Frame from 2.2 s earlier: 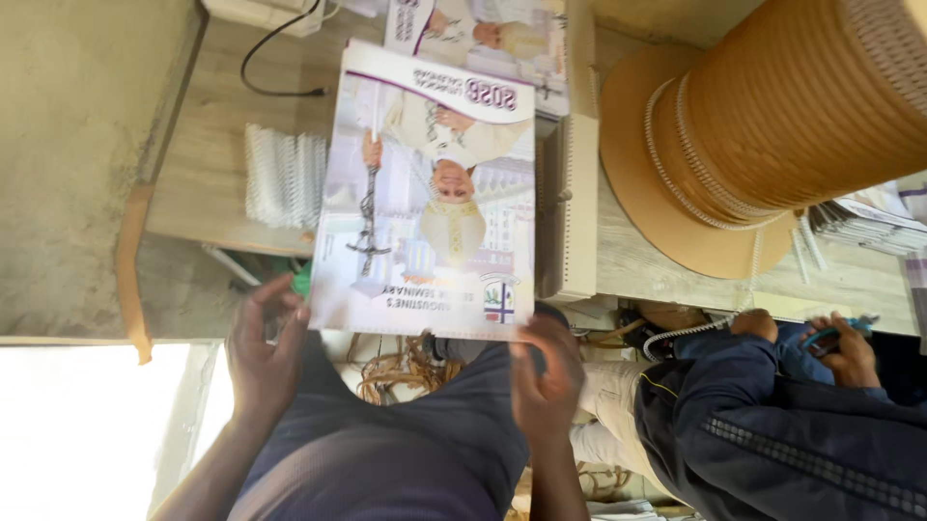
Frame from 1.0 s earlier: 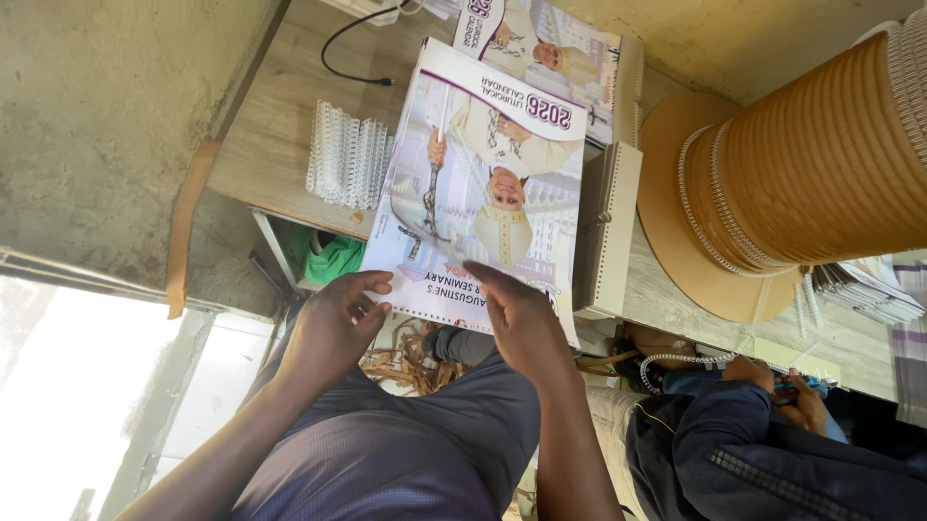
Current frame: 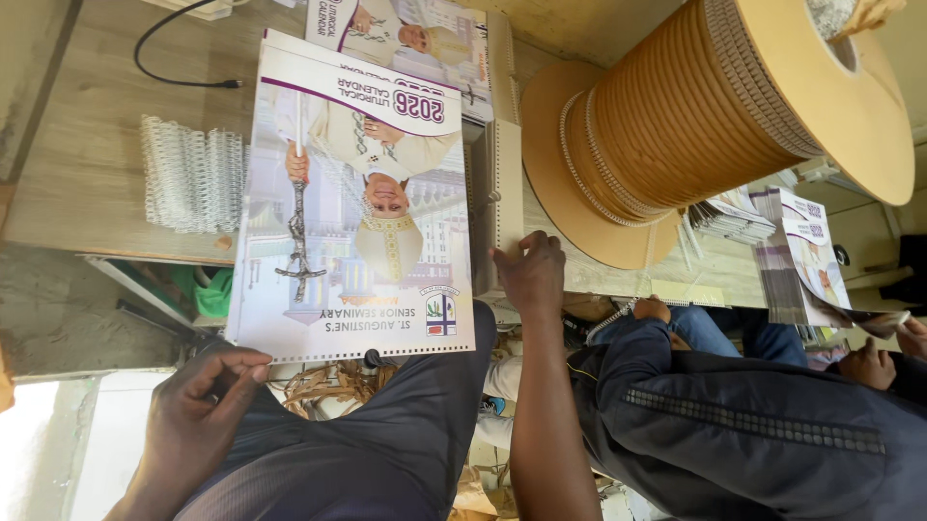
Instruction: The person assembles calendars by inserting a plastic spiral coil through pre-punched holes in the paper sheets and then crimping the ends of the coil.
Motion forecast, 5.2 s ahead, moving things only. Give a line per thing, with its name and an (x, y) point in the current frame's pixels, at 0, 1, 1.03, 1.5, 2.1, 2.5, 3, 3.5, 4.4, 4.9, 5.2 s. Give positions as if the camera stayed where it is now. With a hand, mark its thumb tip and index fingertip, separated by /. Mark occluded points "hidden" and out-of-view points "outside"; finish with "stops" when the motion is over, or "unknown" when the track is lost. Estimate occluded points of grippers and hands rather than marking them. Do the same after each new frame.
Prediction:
2026 liturgical calendar: (358, 200) (356, 197) (357, 198) (357, 198) (367, 213) stops
punched beige cardboard strip: (507, 195) (506, 200) (506, 201) (508, 201) (409, 250) (378, 337) (374, 341) (375, 341) (367, 347) stops
white binding coil: hidden hidden hidden hidden hidden hidden hidden hidden (368, 207) (405, 311) (408, 333)
left hand: (261, 371)/(263, 367) (262, 368)/(266, 361) (263, 369)/(268, 361) (258, 371)/(262, 363) (265, 346)/(248, 330) (331, 386)/(341, 314) (317, 379)/(336, 319) (325, 367)/(330, 311) (350, 212)/(346, 214) (407, 309)/(409, 315) (410, 324)/(408, 330)
right hand: (492, 251)/(520, 250) (504, 293)/(498, 258) (504, 293)/(498, 259) (509, 286)/(506, 277) (515, 301)/(522, 296) (489, 326)/(478, 338) (421, 364)/(412, 310) (421, 366)/(418, 313) (466, 367)/(461, 347) (405, 322)/(394, 331) (408, 333)/(393, 346)

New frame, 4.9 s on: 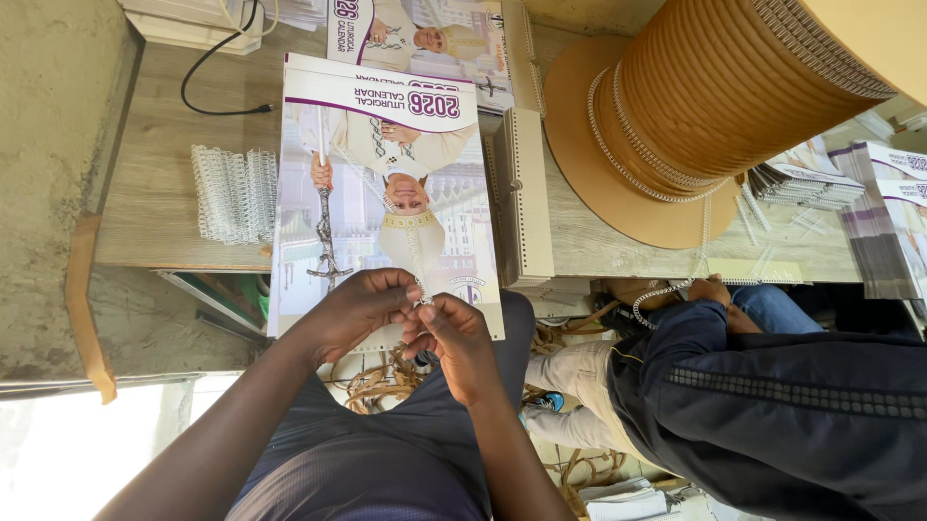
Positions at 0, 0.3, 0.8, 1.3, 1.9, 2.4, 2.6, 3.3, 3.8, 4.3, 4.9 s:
white binding coil: (422, 297) (426, 318) (419, 328) (416, 335) (415, 313) (419, 340) (417, 337) (417, 342) (402, 349) (407, 350) (392, 330)
left hand: (422, 295)/(425, 300) (426, 308)/(425, 315) (423, 318)/(420, 307) (413, 303)/(422, 301) (405, 284)/(410, 274) (396, 288)/(411, 280) (396, 286)/(414, 280) (395, 287)/(413, 279) (405, 309)/(413, 286) (416, 327)/(423, 297) (250, 319)/(264, 283)
right hand: (422, 308)/(414, 318) (426, 318)/(414, 331) (427, 327)/(417, 342) (420, 336)/(412, 341) (410, 339)/(399, 329) (424, 335)/(393, 340) (423, 335)/(393, 342) (422, 338)/(398, 343) (409, 341)/(410, 342) (407, 341)/(419, 339) (403, 343)/(397, 322)

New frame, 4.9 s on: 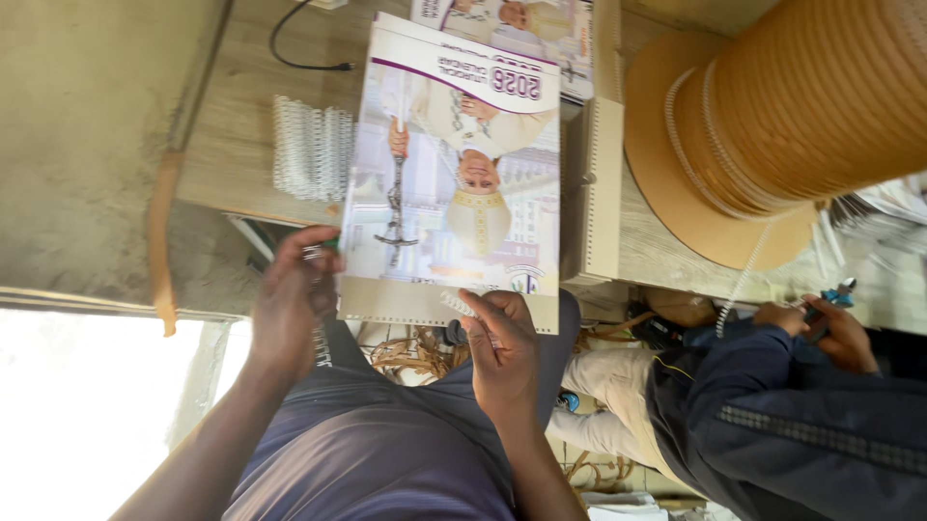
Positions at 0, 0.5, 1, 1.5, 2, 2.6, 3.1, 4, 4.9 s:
2026 liturgical calendar: (456, 181) (461, 181) (457, 186) (455, 185) (455, 185) (455, 185) (456, 179) (462, 181) (475, 217)
punched beige cardboard strip: (442, 304) (454, 304) (448, 305) (445, 308) (445, 308) (445, 308) (442, 305) (450, 312) (497, 344)
white binding coil: (459, 304) (382, 322) (389, 325) (389, 325) (389, 325) (389, 325) (386, 322) (392, 330) (437, 373)
white binding coil: (320, 330) (321, 386) (327, 323) (373, 344) (425, 367) (514, 342) (503, 330) (503, 335) (559, 352)
white binding coil: hidden hidden (325, 392) (317, 389) hidden hidden hidden (453, 344) hidden
left hand: (321, 270)/(338, 237) (331, 302)/(358, 322) (366, 316)/(344, 334) (310, 304)/(330, 332) (376, 327)/(405, 337) (480, 349)/(470, 338) (480, 330)/(457, 342) (447, 327)/(442, 348) (441, 316)/(451, 320)
right hand: (465, 318)/(462, 296) (385, 325)/(388, 316) (375, 360)/(396, 375) (419, 344)/(413, 351) (429, 390)/(430, 367) (501, 340)/(496, 328) (514, 343)/(530, 334) (536, 326)/(535, 332) (501, 348)/(502, 371)

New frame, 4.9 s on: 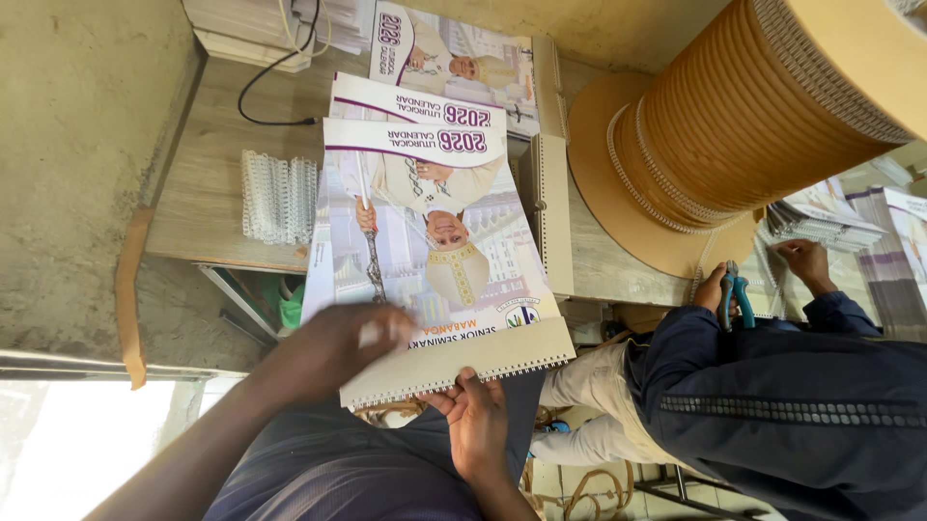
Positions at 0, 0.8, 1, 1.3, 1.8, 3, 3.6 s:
2026 liturgical calendar: (430, 246) (558, 75) (520, 18) (486, 53) (466, 79) (471, 66) (471, 66)
punched beige cardboard strip: (459, 363) (678, 110) (640, 11) (582, 42) (549, 83) (557, 81) (557, 81)
white binding coil: (401, 395) (660, 156) (642, 61) (592, 75) (561, 106) hidden hidden
white binding coil: (521, 366) (737, 58) outside (596, 3) (557, 49) hidden hidden
white binding coil: hidden hidden hidden hidden hidden (410, 226) (386, 234)
2026 liturgical calendar: (420, 217) (424, 213) (424, 203) (422, 193) (420, 190) (423, 198) (425, 201)
left hand: (401, 339)/(410, 342) (405, 233)/(408, 226) (410, 243)/(411, 234) (406, 239)/(410, 238) (405, 230)/(409, 235) (407, 226)/(409, 222) (392, 245)/(396, 227)
right hand: (466, 368)/(469, 390) (675, 119)/(679, 102) (636, 21)/(634, 4) (581, 46)/(578, 38) (546, 78)/(565, 69) (567, 281)/(564, 262) (454, 342)/(451, 286)

